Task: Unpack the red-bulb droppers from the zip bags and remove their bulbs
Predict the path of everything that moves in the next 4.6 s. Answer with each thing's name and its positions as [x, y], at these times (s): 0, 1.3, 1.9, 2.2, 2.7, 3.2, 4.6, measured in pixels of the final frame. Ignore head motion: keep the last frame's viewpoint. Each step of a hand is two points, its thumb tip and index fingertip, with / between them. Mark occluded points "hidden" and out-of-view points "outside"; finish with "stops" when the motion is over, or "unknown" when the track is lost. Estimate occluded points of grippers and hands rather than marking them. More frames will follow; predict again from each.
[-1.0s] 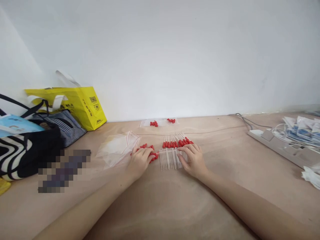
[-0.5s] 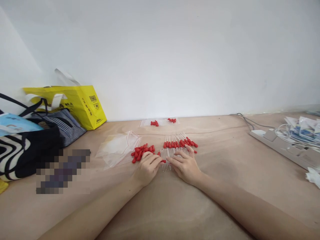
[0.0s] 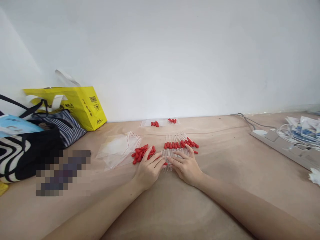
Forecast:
clear glass dropper tube: [172, 164] [171, 170] [181, 147] [183, 157] hidden hidden hidden
red rubber dropper bulb: [165, 164] [165, 170] [144, 151] hidden hidden hidden hidden
clear glass dropper tube: hidden hidden hidden hidden hidden [188, 138] [174, 162]
red rubber dropper bulb: hidden hidden hidden hidden [195, 145] hidden [164, 163]
left hand: [165, 164]/[167, 162] [160, 167]/[166, 170] [147, 152]/[149, 148] [154, 150]/[155, 150] [164, 165]/[163, 164] [162, 165]/[162, 166] [161, 163]/[165, 160]
right hand: [171, 164]/[167, 161] [174, 167]/[171, 170] [186, 153]/[180, 148] [186, 155]/[178, 152] [182, 152]/[178, 151] [187, 139]/[191, 143] [174, 164]/[171, 158]

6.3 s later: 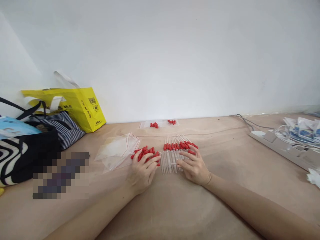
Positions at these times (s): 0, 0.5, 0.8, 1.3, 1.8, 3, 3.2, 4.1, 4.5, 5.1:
clear glass dropper tube: [175, 164] [185, 146] [184, 153] hidden hidden hidden hidden hidden hidden hidden
red rubber dropper bulb: [149, 155] [138, 146] [145, 141] hidden hidden hidden hidden hidden hidden hidden
clear glass dropper tube: hidden hidden hidden hidden [183, 138] [173, 161] [172, 162] [173, 168] [176, 163] [180, 151]
red rubber dropper bulb: hidden hidden hidden hidden hidden [164, 162] [163, 162] [167, 169] [155, 157] [142, 143]
left hand: [158, 167]/[161, 168] [141, 148]/[141, 144] [149, 142]/[146, 142] [160, 157]/[157, 157] [159, 167]/[158, 168] [163, 163]/[165, 162] [161, 163]/[165, 162] [163, 168]/[168, 169] [156, 165]/[162, 165] [147, 143]/[144, 146]
right hand: [180, 165]/[176, 165] [191, 154]/[183, 146] [189, 156]/[182, 154] [181, 158]/[178, 158] [180, 143]/[184, 142] [176, 163]/[174, 161] [176, 166]/[174, 163] [177, 167]/[172, 169] [179, 164]/[176, 163] [184, 154]/[180, 154]

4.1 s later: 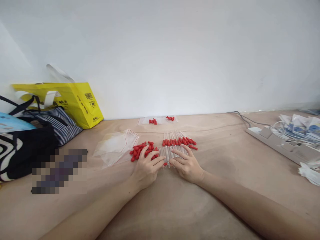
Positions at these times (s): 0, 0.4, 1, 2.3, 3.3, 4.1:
clear glass dropper tube: [171, 163] [174, 158] [178, 147] hidden hidden hidden
red rubber dropper bulb: [165, 164] [153, 153] [140, 140] hidden hidden hidden
clear glass dropper tube: hidden hidden hidden [183, 134] [181, 132] [172, 158]
red rubber dropper bulb: hidden hidden hidden hidden [182, 144] [164, 158]
left hand: [161, 163]/[167, 164] [154, 160]/[160, 160] [146, 139]/[142, 142] [155, 160]/[155, 162] [156, 160]/[157, 162] [163, 159]/[164, 158]
right hand: [175, 162]/[170, 164] [177, 159]/[174, 159] [182, 150]/[178, 150] [181, 139]/[184, 138] [180, 138]/[181, 140] [173, 160]/[169, 157]

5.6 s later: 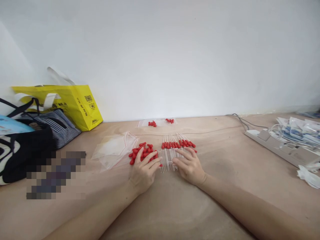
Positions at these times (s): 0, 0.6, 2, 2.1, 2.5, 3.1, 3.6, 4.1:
clear glass dropper tube: [171, 163] [182, 145] hidden hidden hidden hidden hidden hidden
red rubber dropper bulb: [161, 165] [141, 142] hidden hidden hidden hidden hidden hidden
clear glass dropper tube: hidden hidden [182, 138] [182, 139] [182, 148] [171, 160] [171, 164] [170, 165]
red rubber dropper bulb: hidden hidden hidden hidden [170, 157] [163, 161] [164, 164] [164, 164]
left hand: [158, 165]/[163, 165] [144, 143]/[142, 141] [164, 167]/[164, 169] [164, 167]/[164, 169] [165, 166]/[166, 156] [161, 161]/[164, 160] [164, 164]/[165, 164] [160, 164]/[165, 165]
right hand: [176, 162]/[172, 163] [188, 149]/[180, 145] [182, 142]/[183, 143] unknown

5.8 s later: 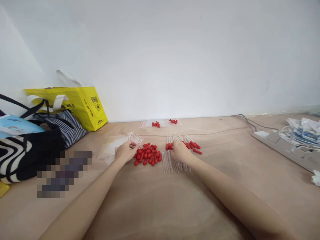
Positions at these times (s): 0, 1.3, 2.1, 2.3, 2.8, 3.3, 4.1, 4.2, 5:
clear glass dropper tube: hidden [183, 132] [175, 159] [176, 162] [177, 164] [176, 165] [183, 144] [180, 148] [171, 154]
red rubber dropper bulb: hidden hidden [165, 160] [169, 163] [170, 164] [170, 164] [141, 149] [138, 148] hidden
left hand: [139, 144]/[136, 147] [158, 157]/[158, 159] [165, 160]/[167, 158] [168, 163]/[170, 161] [167, 164]/[172, 163] [165, 165]/[172, 166] [149, 149]/[145, 148] [146, 146]/[141, 147] [152, 148]/[147, 149]

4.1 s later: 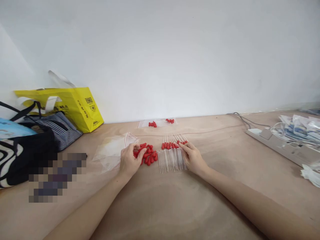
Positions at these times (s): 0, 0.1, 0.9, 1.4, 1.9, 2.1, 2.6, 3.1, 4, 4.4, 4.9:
clear glass dropper tube: [179, 143] [176, 147] [167, 154] hidden hidden hidden hidden hidden hidden hidden hidden
clear glass dropper tube: hidden hidden hidden hidden hidden [184, 138] [187, 132] [190, 144] [171, 166] [171, 169] [170, 163]
red rubber dropper bulb: hidden hidden hidden hidden hidden hidden [190, 141] [178, 149] [163, 166] [163, 170] [145, 159]
left hand: [145, 149]/[141, 148] [141, 147]/[137, 148] [148, 149]/[143, 150] [171, 178]/[174, 164] [189, 172]/[196, 168] [188, 169]/[195, 165] [188, 167]/[193, 161] [165, 167]/[169, 161] [164, 167]/[166, 164] [163, 169]/[165, 169] [150, 161]/[152, 159]
right hand: [183, 151]/[176, 144] [181, 150]/[174, 146] [165, 156]/[166, 159] [184, 147]/[183, 146] [187, 140]/[188, 141] [185, 141]/[186, 141] [186, 131]/[185, 133] [188, 145]/[189, 145] [174, 165]/[167, 166] [173, 167]/[170, 169] [175, 162]/[173, 161]

